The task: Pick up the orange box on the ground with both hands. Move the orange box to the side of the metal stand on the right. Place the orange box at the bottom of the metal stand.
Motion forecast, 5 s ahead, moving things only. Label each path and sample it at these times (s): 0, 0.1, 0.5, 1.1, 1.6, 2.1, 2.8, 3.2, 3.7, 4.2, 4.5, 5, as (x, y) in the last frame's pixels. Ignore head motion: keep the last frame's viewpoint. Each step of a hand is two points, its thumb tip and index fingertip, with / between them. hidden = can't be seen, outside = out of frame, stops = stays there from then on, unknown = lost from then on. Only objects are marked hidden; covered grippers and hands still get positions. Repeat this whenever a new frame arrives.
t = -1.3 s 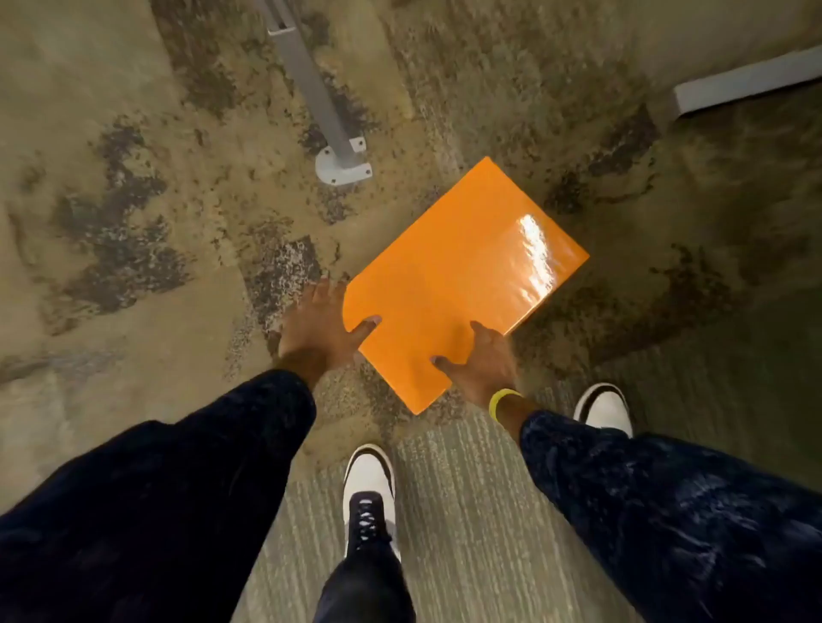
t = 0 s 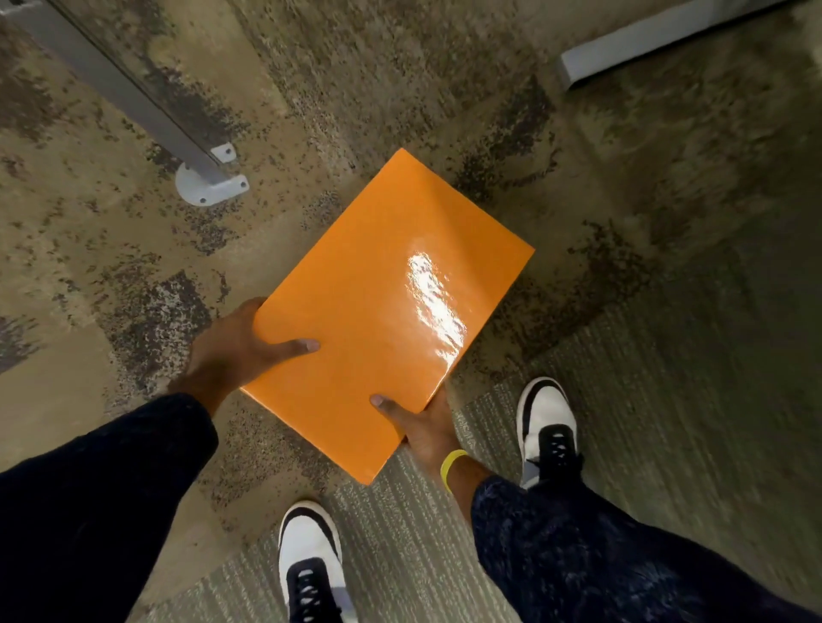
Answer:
orange box: (385, 312) (411, 307) (551, 244) (649, 183) (667, 164) (664, 165) (667, 163) (679, 140) (690, 131) (695, 118) (702, 102) (708, 84)
left hand: (323, 340)/(283, 303) (344, 329)/(302, 292) (489, 250)/(428, 231) (576, 180)/(553, 150) (592, 160)/(582, 136) (601, 167)/(608, 106) (617, 176)/(622, 99) (637, 144)/(644, 68) (648, 149)/(668, 82) (646, 140)/(669, 72) (659, 118)/(680, 54) (653, 116)/(687, 49)
right hand: (375, 401)/(413, 371) (397, 398)/(433, 368) (538, 334)/(534, 325) (635, 255)/(634, 254) (645, 232)/(647, 237) (653, 207)/(699, 225) (647, 201)/(698, 217) (667, 174)/(715, 191) (667, 157)/(741, 150) (661, 139)/(725, 132) (671, 120)/(735, 115) (672, 118)/(739, 108)

